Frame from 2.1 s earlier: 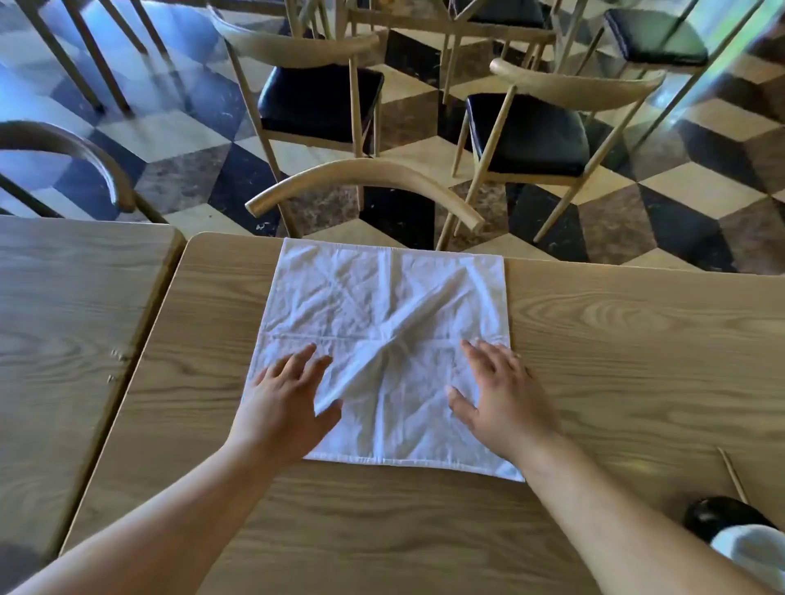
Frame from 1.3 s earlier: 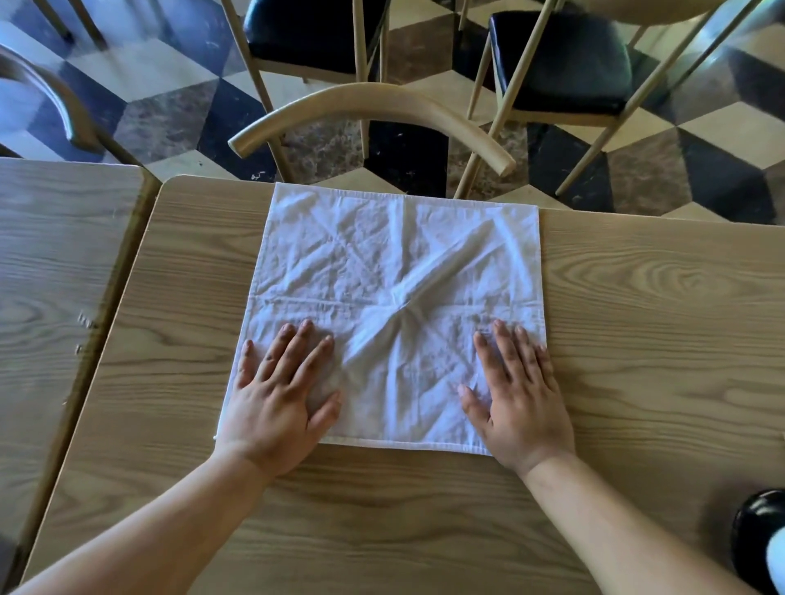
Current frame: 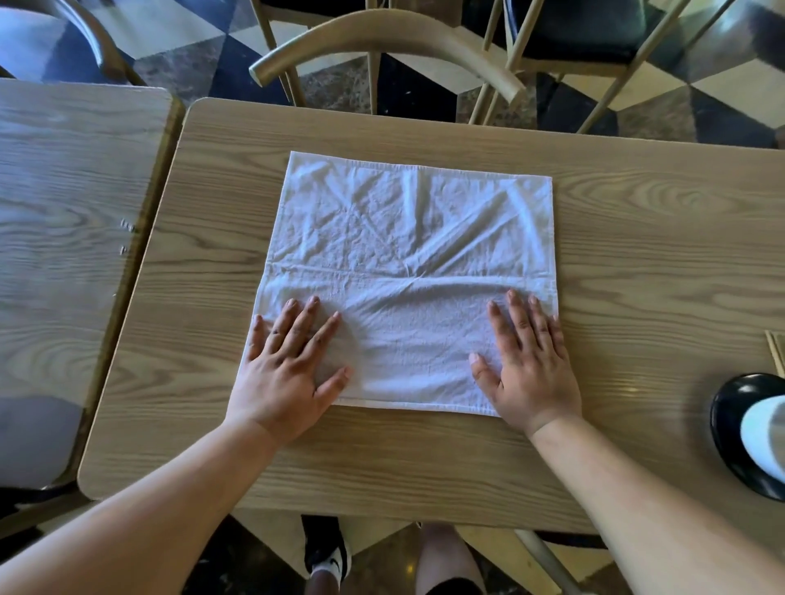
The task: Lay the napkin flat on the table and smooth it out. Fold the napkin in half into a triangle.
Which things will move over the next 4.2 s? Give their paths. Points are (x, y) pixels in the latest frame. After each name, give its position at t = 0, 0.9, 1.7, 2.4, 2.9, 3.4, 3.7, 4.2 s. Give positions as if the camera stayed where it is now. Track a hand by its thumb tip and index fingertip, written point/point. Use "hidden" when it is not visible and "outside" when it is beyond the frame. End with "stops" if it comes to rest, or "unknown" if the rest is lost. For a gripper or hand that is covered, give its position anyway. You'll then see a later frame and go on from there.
white cloth napkin: (411, 280) (396, 352) (397, 377) (403, 386) (398, 386) (286, 312) (311, 342) (317, 329)
left hand: (344, 366)/(331, 310) (328, 449)/(315, 386) (323, 475)/(312, 409) (325, 475)/(319, 409) (277, 395)/(254, 359) (234, 301)/(193, 254) (262, 322)/(223, 273) (262, 331)/(227, 278)
right hand: (478, 353)/(501, 304) (471, 432)/(495, 375) (469, 458)/(494, 399) (553, 553)/(523, 499) (494, 450)/(504, 458) (320, 288)/(331, 294) (297, 269)/(311, 275) (284, 228)/(297, 236)

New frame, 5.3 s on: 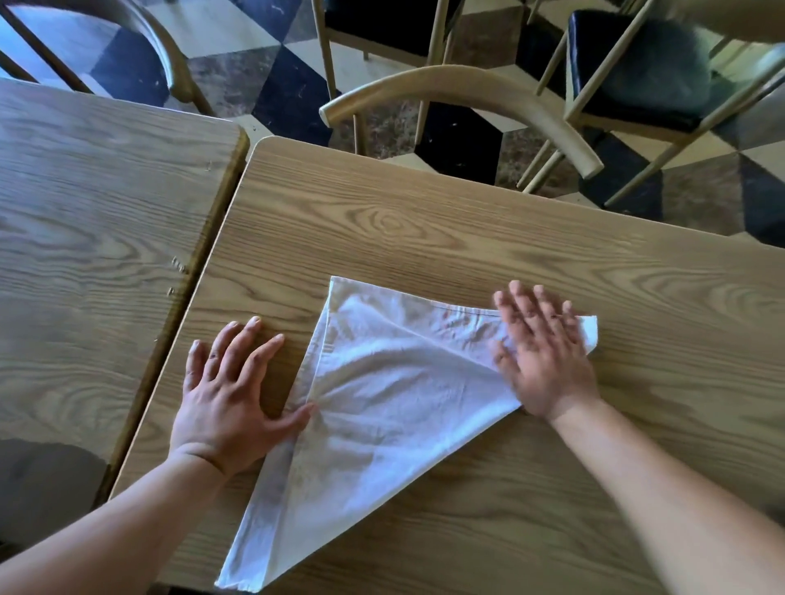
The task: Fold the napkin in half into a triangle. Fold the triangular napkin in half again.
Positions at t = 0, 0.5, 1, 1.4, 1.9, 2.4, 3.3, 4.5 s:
white cloth napkin: (392, 399) (412, 392) (397, 366) (402, 380) (404, 385) (328, 431) (333, 440) (339, 436)
left hand: (311, 407)/(275, 337) (388, 379)/(360, 323) (425, 457)/(424, 399) (345, 500)/(332, 429) (344, 506)/(331, 432) (250, 547)/(228, 487) (216, 537)/(226, 492) (235, 544)/(229, 498)
right hand: (497, 343)/(505, 300) (544, 332)/(556, 292) (543, 332)/(556, 293) (546, 336)/(575, 305) (558, 356)/(587, 311) (355, 488)/(315, 443) (271, 581)/(248, 541) (442, 518)/(432, 455)

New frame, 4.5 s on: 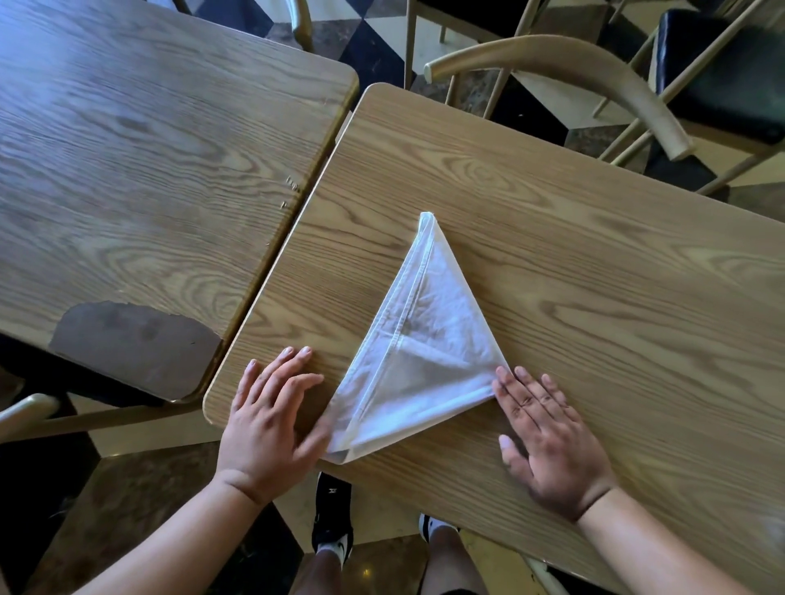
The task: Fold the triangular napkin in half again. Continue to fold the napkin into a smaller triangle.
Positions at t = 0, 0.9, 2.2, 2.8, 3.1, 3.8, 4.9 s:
white cloth napkin: (420, 350) (433, 335) (421, 354) (393, 389) (396, 377) (432, 387) (383, 365)
left hand: (326, 419)/(318, 385) (410, 436)/(398, 391) (440, 236)/(437, 224) (367, 353)/(367, 354) (326, 436)/(326, 436) (364, 430)/(359, 378) (460, 417)/(462, 363)
right hand: (504, 436)/(500, 381) (503, 437)/(501, 379) (503, 439)/(500, 382) (433, 345)/(426, 334) (395, 424)/(386, 415) (369, 428)/(375, 373) (485, 412)/(497, 363)

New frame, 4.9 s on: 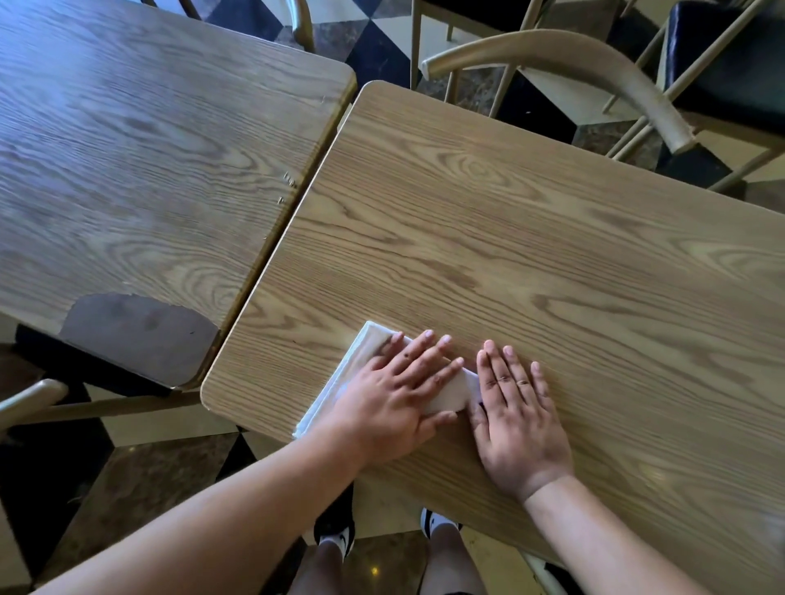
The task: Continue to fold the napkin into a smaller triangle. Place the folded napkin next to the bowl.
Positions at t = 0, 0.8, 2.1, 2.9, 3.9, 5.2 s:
white cloth napkin: (374, 356) (421, 375) (528, 288) (527, 312) (486, 295) (526, 319)
left hand: (449, 407)/(452, 354) (402, 370)/(383, 319) (485, 270)/(447, 223) (480, 271)/(446, 224) (484, 275)/(450, 228) (492, 291)/(498, 250)
right hand: (475, 403)/(488, 355) (491, 377)/(491, 377) (584, 220)/(578, 220) (562, 365)/(553, 356) (472, 315)/(509, 258) (532, 374)/(558, 329)

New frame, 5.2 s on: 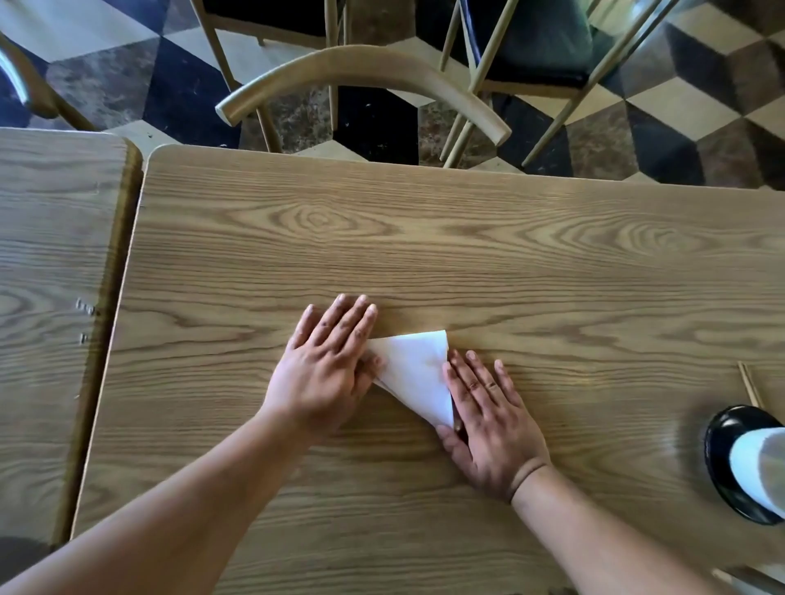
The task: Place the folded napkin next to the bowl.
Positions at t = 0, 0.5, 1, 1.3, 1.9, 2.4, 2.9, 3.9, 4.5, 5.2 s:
white cloth napkin: (417, 368) (418, 371) (424, 381) (517, 373) (775, 387) outside outside outside outside outside
left hand: (374, 353)/(366, 306) (380, 358)/(376, 328) (386, 370)/(385, 367) (475, 366)/(486, 358) (747, 359)/(748, 345) outside outside outside outside outside
right hand: (441, 420)/(451, 362) (441, 421)/(452, 362) (443, 424)/(451, 362) (522, 382)/(530, 378) (769, 405)/(776, 431) outside outside outside outside outside

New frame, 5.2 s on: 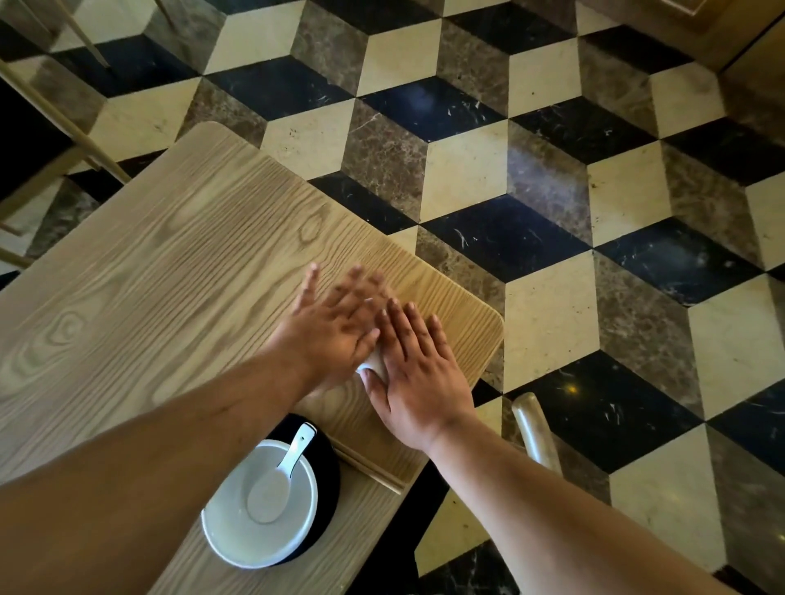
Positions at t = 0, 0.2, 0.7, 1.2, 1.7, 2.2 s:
white cloth napkin: (373, 361) (368, 336) (338, 337) (360, 335) (366, 337) (340, 348)
left hand: (374, 327)/(382, 279) (352, 334)/(359, 288) (327, 328)/(332, 284) (333, 328)/(333, 291) (345, 339)/(355, 294) (334, 333)/(339, 287)
right hand: (367, 366)/(387, 311) (367, 365)/(390, 310) (323, 353)/(350, 283) (372, 372)/(392, 313) (373, 371)/(392, 313) (323, 367)/(347, 289)

